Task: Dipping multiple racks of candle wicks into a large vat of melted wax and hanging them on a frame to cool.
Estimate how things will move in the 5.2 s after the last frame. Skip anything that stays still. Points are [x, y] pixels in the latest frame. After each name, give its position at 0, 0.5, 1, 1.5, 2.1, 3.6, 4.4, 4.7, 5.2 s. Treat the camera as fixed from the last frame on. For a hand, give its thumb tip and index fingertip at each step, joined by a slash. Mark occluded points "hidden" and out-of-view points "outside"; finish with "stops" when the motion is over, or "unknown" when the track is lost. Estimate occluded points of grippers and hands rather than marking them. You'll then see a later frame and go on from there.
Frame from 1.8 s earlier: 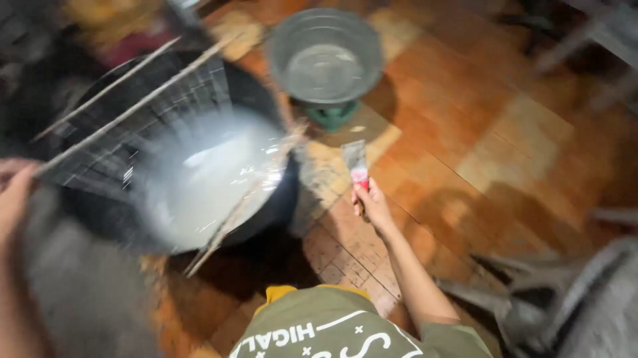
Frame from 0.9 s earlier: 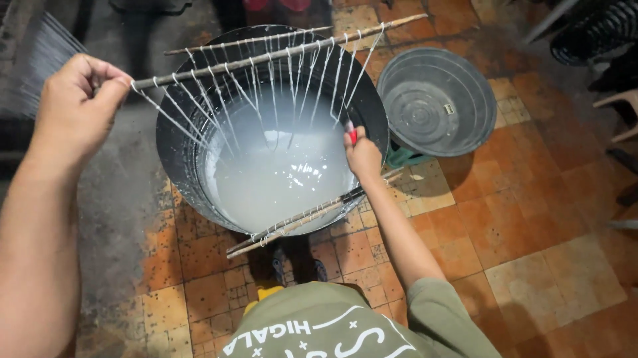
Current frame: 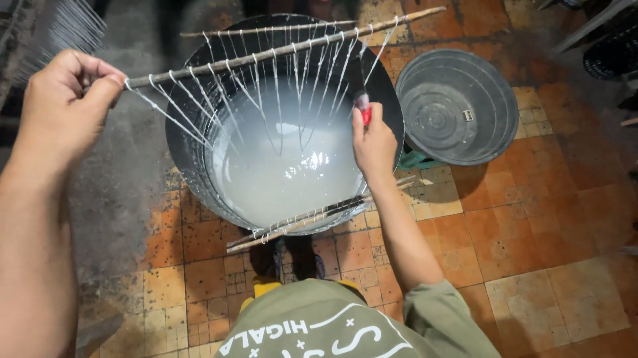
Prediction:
red-handled metal scraper: [362, 99] [334, 154] [344, 115] [308, 162] [331, 121] [351, 150] [315, 160] [320, 172] [353, 139]
long wooden rod with hanging wicks: [274, 52] [256, 47] [259, 56] [257, 60] [278, 76] [303, 78] [283, 70] [275, 58] [264, 61]
left hand: [117, 78]/[119, 82] [105, 70]/[102, 74] [103, 85]/[104, 88] [102, 90]/[102, 93] [124, 108]/[127, 111] [146, 112]/[148, 113] [137, 98]/[133, 103] [125, 87]/[120, 93] [117, 94]/[115, 96]
right hand: [358, 113]/[363, 121] [334, 160]/[338, 166] [342, 133]/[343, 134] [309, 168]/[317, 172] [328, 139]/[332, 138] [339, 154]/[347, 146] [315, 169]/[324, 174] [320, 179]/[333, 182] [350, 152]/[353, 158]

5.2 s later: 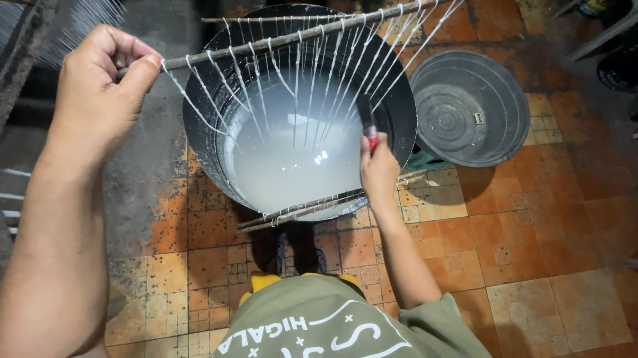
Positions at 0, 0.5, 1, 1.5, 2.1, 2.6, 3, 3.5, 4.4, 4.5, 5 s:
red-handled metal scraper: [369, 127] [350, 168] [322, 119] [315, 155] [320, 130] [303, 156] [318, 155] [302, 149] [302, 154] [298, 145] [277, 163]
long wooden rod with hanging wicks: [294, 38] [304, 35] [328, 47] [328, 41] [340, 42] [349, 42] [366, 41] [372, 45] [349, 34] [349, 36] [338, 18]
left hand: [152, 61]/[151, 62] [171, 59]/[167, 60] [199, 74]/[196, 77] [203, 66]/[199, 69] [210, 74]/[208, 75] [215, 71]/[213, 73] [223, 74]/[221, 75] [225, 78]/[225, 81] [220, 64]/[218, 66] [220, 67]/[218, 69] [215, 40]/[219, 41]
right hand: [365, 140]/[367, 147] [349, 174]/[358, 179] [321, 132]/[330, 135] [317, 162]/[326, 167] [319, 147]/[318, 138] [304, 166]/[315, 171] [324, 172]/[331, 178] [302, 158]/[310, 160] [303, 169]/[311, 170] [298, 159]/[299, 157] [278, 169]/[290, 173]

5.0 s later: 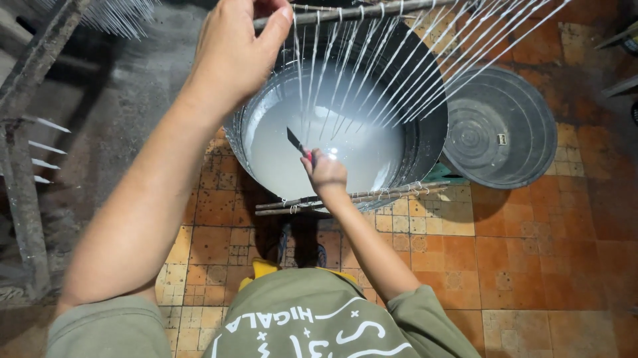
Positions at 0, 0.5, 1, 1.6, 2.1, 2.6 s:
red-handled metal scraper: [302, 149] [347, 160] [348, 129] [374, 162] [538, 36] outside
long wooden rod with hanging wicks: [409, 6] outside outside outside outside outside
left hand: [283, 11]/[285, 13] outside outside outside [148, 43]/[146, 41] outside
right hand: [302, 156]/[312, 161] [350, 170]/[352, 168] [348, 138]/[352, 142] [377, 181]/[376, 171] [483, 46]/[485, 53] outside

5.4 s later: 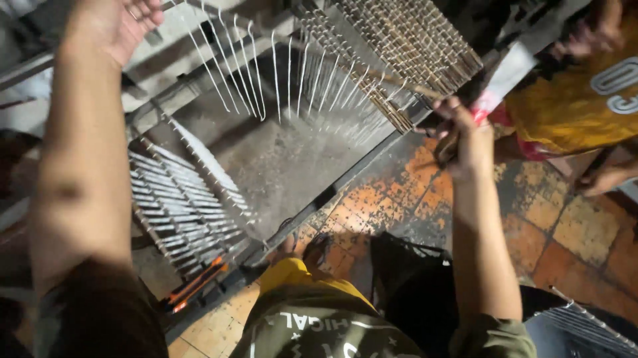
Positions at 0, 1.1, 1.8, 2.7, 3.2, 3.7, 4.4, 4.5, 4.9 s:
red-handled metal scraper: [488, 97] [417, 136] [412, 130] [416, 138] [424, 146] [425, 176] [426, 310] [417, 339] outside
long wooden rod with hanging wicks: [304, 47] [332, 75] [335, 78] [334, 79] [334, 79] [334, 79] [334, 79] [334, 79] hidden
left hand: outside [272, 18]/[279, 10] [274, 25]/[276, 16] [305, 59]/[319, 34] [319, 78]/[339, 55] [337, 97]/[358, 80] [376, 260]/[402, 257] [371, 273]/[399, 272] outside
right hand: [448, 101]/[447, 105] [396, 130]/[400, 139] [391, 126]/[396, 134] [399, 131]/[402, 143] [406, 140]/[410, 152] [405, 172]/[412, 184] [402, 296]/[404, 305] [393, 325]/[395, 335] outside

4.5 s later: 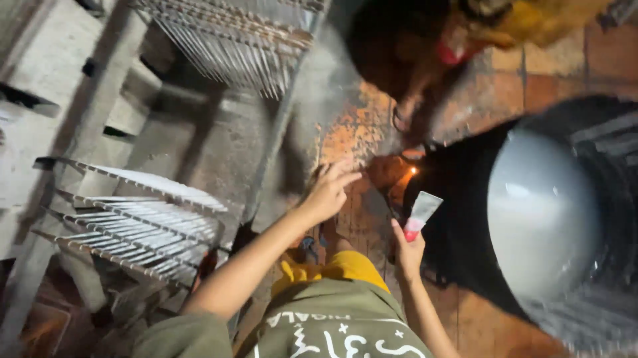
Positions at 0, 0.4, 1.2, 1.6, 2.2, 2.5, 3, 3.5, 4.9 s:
red-handled metal scraper: [417, 221] outside outside outside outside outside outside outside outside
thin wooden rod with hanging wicks: hidden outside outside outside outside outside [623, 267] outside [636, 273]
left hand: [343, 190]/[364, 173] [477, 253]/[505, 255] [620, 351]/[610, 342] [600, 265]/[593, 262] [596, 206]/[597, 201] [627, 288]/[620, 282] [562, 262]/[556, 259] [612, 271]/[599, 267] [569, 268]/[562, 264]
right hand: [389, 222]/[397, 230] [525, 342]/[525, 337] outside outside outside outside outside outside outside

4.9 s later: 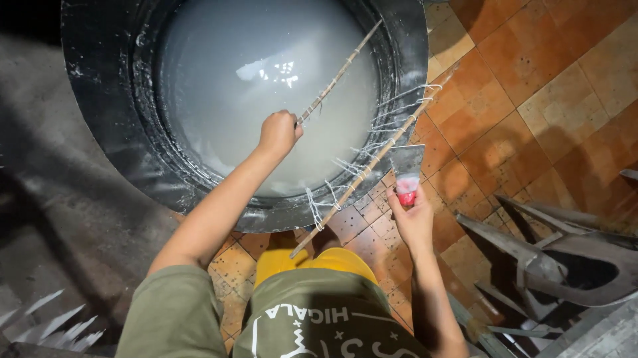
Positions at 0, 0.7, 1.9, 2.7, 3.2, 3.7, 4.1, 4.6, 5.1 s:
red-handled metal scraper: [407, 184] [403, 186] [397, 180] [398, 180] [398, 182] [398, 183] [398, 184] [422, 181] [327, 18]
thin wooden rod with hanging wicks: [327, 91] [325, 90] [325, 85] [324, 85] [318, 86] [318, 90] [313, 91] [309, 84] [265, 89]
left hand: [296, 127]/[293, 126] [296, 127]/[291, 126] [294, 122]/[292, 121] [292, 123]/[290, 121] [288, 123]/[286, 120] [286, 124]/[284, 123] [283, 125]/[280, 123] [280, 121]/[275, 119] [232, 109]/[228, 110]
right hand: [389, 195]/[401, 186] [385, 197]/[396, 187] [379, 190]/[388, 188] [381, 189]/[389, 189] [381, 191]/[391, 192] [382, 191]/[391, 194] [383, 192]/[392, 197] [398, 183]/[412, 191] [327, 56]/[334, 44]

